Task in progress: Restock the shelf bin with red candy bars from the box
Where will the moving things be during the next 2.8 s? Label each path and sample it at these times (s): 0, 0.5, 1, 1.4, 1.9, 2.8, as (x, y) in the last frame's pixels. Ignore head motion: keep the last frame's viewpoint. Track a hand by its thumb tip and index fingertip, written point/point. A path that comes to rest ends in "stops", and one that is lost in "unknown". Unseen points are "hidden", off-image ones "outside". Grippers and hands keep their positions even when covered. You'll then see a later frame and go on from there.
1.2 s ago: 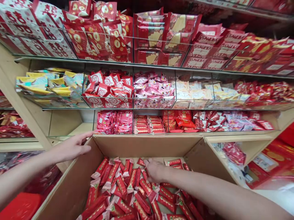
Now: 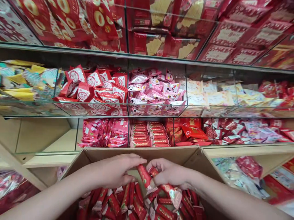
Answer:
red candy bar: (145, 177) (139, 153) (142, 152) (142, 152) (140, 154) (141, 152)
small bunch of red candy bars: (167, 188) (167, 172) (171, 174) (169, 175) (167, 182) (167, 172)
left hand: (136, 177)/(149, 164) (135, 154)/(138, 151) (134, 152)/(136, 152) (137, 152)/(135, 145) (135, 153)/(133, 143) (141, 154)/(143, 148)
right hand: (151, 190)/(146, 179) (152, 154)/(151, 153) (154, 159)/(153, 151) (153, 156)/(157, 156) (150, 164)/(153, 162) (152, 156)/(152, 150)

